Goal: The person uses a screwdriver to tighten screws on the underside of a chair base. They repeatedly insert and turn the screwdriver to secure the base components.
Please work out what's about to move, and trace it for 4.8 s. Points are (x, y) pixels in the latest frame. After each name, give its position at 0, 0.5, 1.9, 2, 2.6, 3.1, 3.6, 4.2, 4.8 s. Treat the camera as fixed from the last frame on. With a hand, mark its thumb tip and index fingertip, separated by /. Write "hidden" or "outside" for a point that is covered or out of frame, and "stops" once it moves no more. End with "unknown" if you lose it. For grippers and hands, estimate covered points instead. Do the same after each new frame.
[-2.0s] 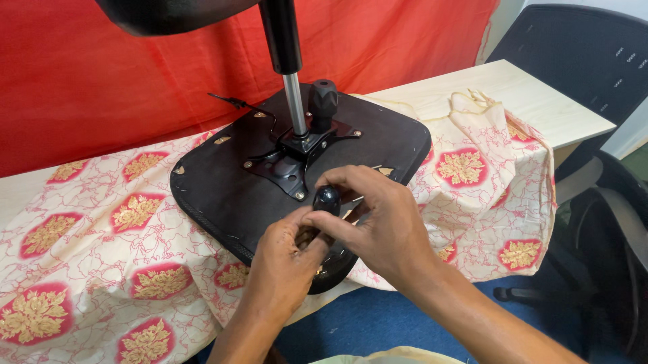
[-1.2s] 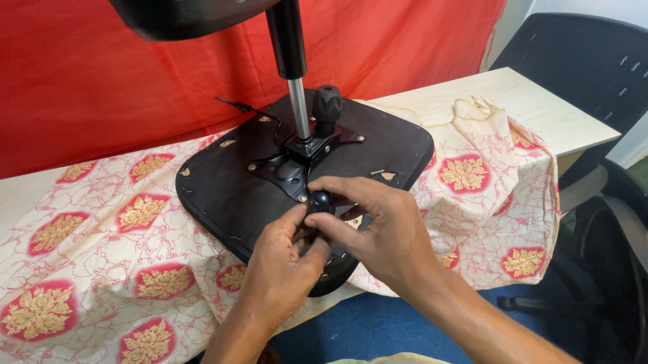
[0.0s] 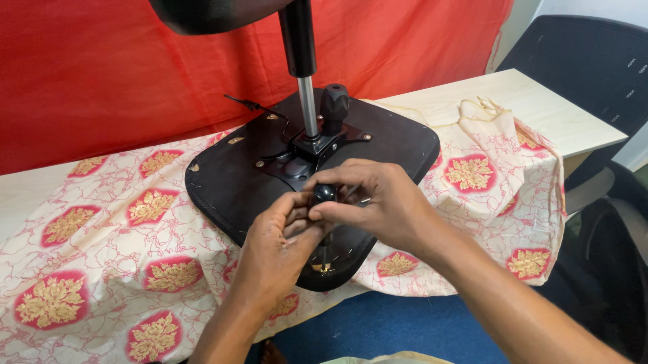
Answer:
black-handled screwdriver: (324, 203) (330, 202) (333, 205) (333, 209) (328, 201) (325, 213) (317, 217) (354, 162) (395, 140)
left hand: (329, 223)/(326, 202) (337, 225)/(333, 200) (340, 238)/(330, 201) (341, 233)/(334, 207) (338, 229)/(321, 203) (336, 236)/(316, 215) (316, 241)/(316, 222) (354, 213)/(348, 191) (354, 210)/(351, 207)
right hand: (317, 210)/(308, 186) (337, 217)/(312, 174) (319, 212)/(342, 192) (322, 222)/(339, 196) (330, 212)/(320, 178) (320, 228)/(314, 197) (297, 231)/(307, 200) (354, 163)/(345, 141) (398, 138)/(387, 121)

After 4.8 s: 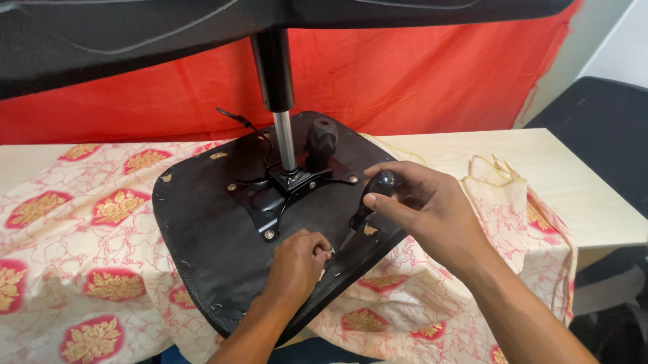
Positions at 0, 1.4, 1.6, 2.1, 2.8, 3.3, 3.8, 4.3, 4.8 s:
black-handled screwdriver: (369, 203) (348, 195) (342, 197) (343, 199) (344, 200) (342, 202) (327, 197) (323, 198) (332, 196)
small metal screw: (331, 251) (317, 260) (317, 261) (318, 262) (318, 261) (317, 262) (322, 262) hidden hidden
left hand: (327, 253)/(326, 249) (320, 267)/(314, 253) (317, 269)/(308, 249) (321, 264)/(306, 244) (319, 266)/(309, 248) (322, 266)/(309, 249) (327, 239)/(324, 223) (326, 251)/(325, 243) (322, 248)/(328, 235)
right hand: (371, 203)/(367, 179) (349, 197)/(340, 174) (341, 200)/(331, 176) (342, 205)/(332, 181) (344, 206)/(333, 181) (340, 209)/(332, 186) (326, 203)/(320, 176) (327, 192)/(313, 170) (343, 187)/(337, 167)

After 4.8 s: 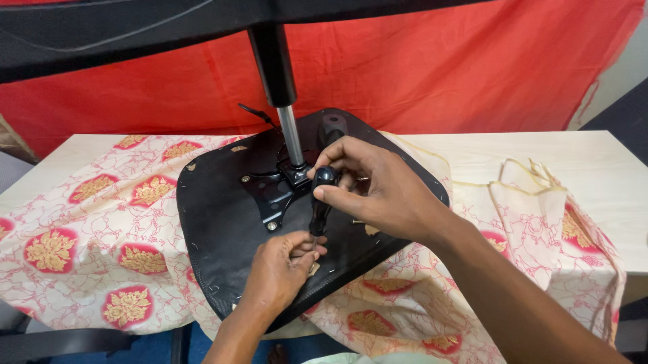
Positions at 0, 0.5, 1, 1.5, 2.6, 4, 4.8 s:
black-handled screwdriver: (321, 202) (327, 206) (305, 210) (304, 208) (305, 210) (302, 210) (299, 211)
left hand: (315, 254)/(322, 241) (321, 258)/(324, 247) (313, 260)/(328, 252) (309, 257)/(325, 245) (309, 257)/(323, 247) (319, 254)/(314, 220) (303, 237)/(292, 206)
right hand: (322, 194)/(320, 174) (324, 202)/(323, 171) (297, 203)/(277, 170) (282, 204)/(275, 184) (264, 210)/(279, 186) (276, 215)/(292, 197) (274, 220)/(273, 194)

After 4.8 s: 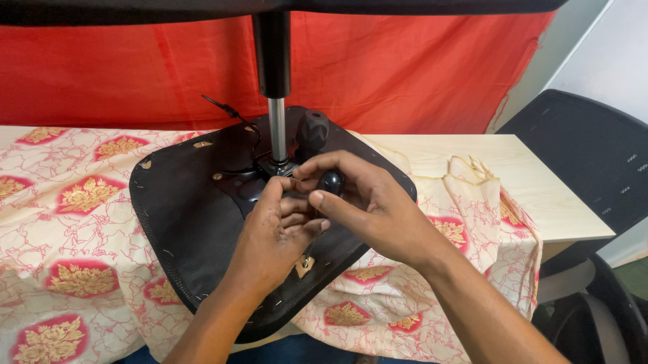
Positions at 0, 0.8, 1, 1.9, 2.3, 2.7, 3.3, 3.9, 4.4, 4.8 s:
left hand: (322, 222)/(304, 194) (330, 219)/(313, 196) (321, 215)/(313, 204) (327, 231)/(317, 206) (338, 225)/(326, 196) (325, 221)/(317, 201) (327, 227)/(318, 198) (329, 228)/(321, 203) (320, 222)/(313, 203) (333, 228)/(326, 197)
right hand: (319, 199)/(306, 177) (307, 178)/(323, 162) (301, 175)/(301, 151) (304, 188)/(321, 173) (319, 193)/(323, 177) (333, 190)/(316, 169) (316, 197)/(323, 173) (316, 193)/(320, 176) (332, 186)/(313, 170) (320, 197)/(314, 173)

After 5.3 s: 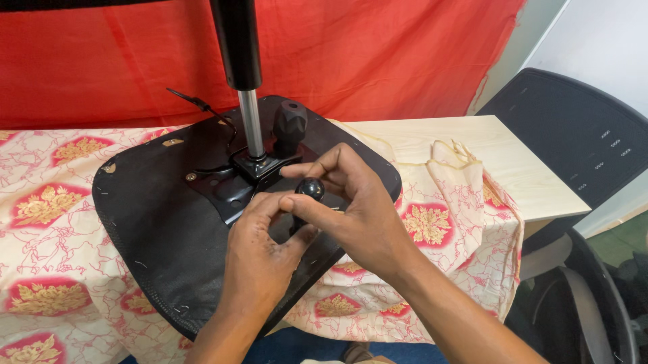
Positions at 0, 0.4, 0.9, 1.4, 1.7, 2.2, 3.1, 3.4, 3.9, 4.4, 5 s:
black-handled screwdriver: (306, 201) (308, 202) (309, 199) (311, 200) (336, 213) (303, 192) (305, 204) (298, 196) (311, 197) (305, 205) (309, 208)
left hand: (316, 227)/(305, 194) (322, 236)/(307, 196) (310, 224)/(301, 203) (311, 222)/(296, 197) (334, 242)/(312, 210) (303, 213)/(301, 195) (314, 233)/(305, 207) (303, 222)/(295, 201) (309, 229)/(294, 204) (321, 228)/(308, 191) (321, 227)/(308, 198)
right hand: (290, 201)/(309, 178) (297, 200)/(315, 176) (315, 182)/(300, 175) (309, 187)/(294, 178) (307, 190)/(330, 202) (311, 184)/(292, 161) (284, 203)/(307, 181) (304, 190)/(286, 163) (300, 203)/(286, 174) (286, 209)/(301, 188) (294, 211)/(309, 187)

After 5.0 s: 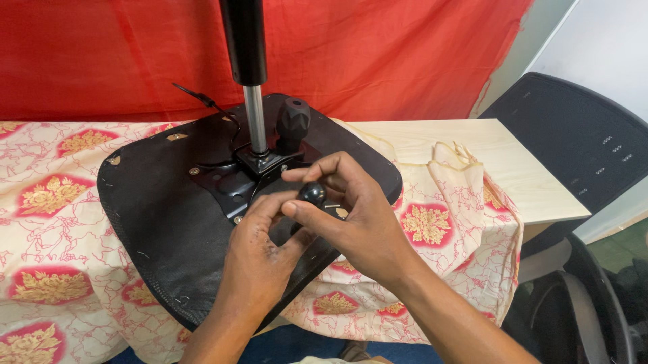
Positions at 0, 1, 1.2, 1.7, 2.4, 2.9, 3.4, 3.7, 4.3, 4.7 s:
black-handled screwdriver: (308, 204) (300, 208) (300, 215) (296, 213) (305, 203) (309, 203) (308, 198) (307, 208) stops
left hand: (320, 223)/(308, 194) (307, 233)/(298, 205) (312, 236)/(298, 209) (311, 229)/(296, 199) (304, 227)/(291, 203) (306, 226)/(292, 206) (309, 223)/(288, 198) (323, 238)/(307, 194) (321, 232)/(302, 209) (318, 233)/(303, 199)
right hand: (294, 206)/(308, 184) (302, 203)/(293, 181) (294, 222)/(301, 197) (292, 225)/(304, 191) (318, 207)/(301, 180) (311, 197)/(293, 174) (315, 198)/(303, 174) (303, 206)/(320, 188) (307, 208)/(306, 192) (311, 206)/(296, 187)

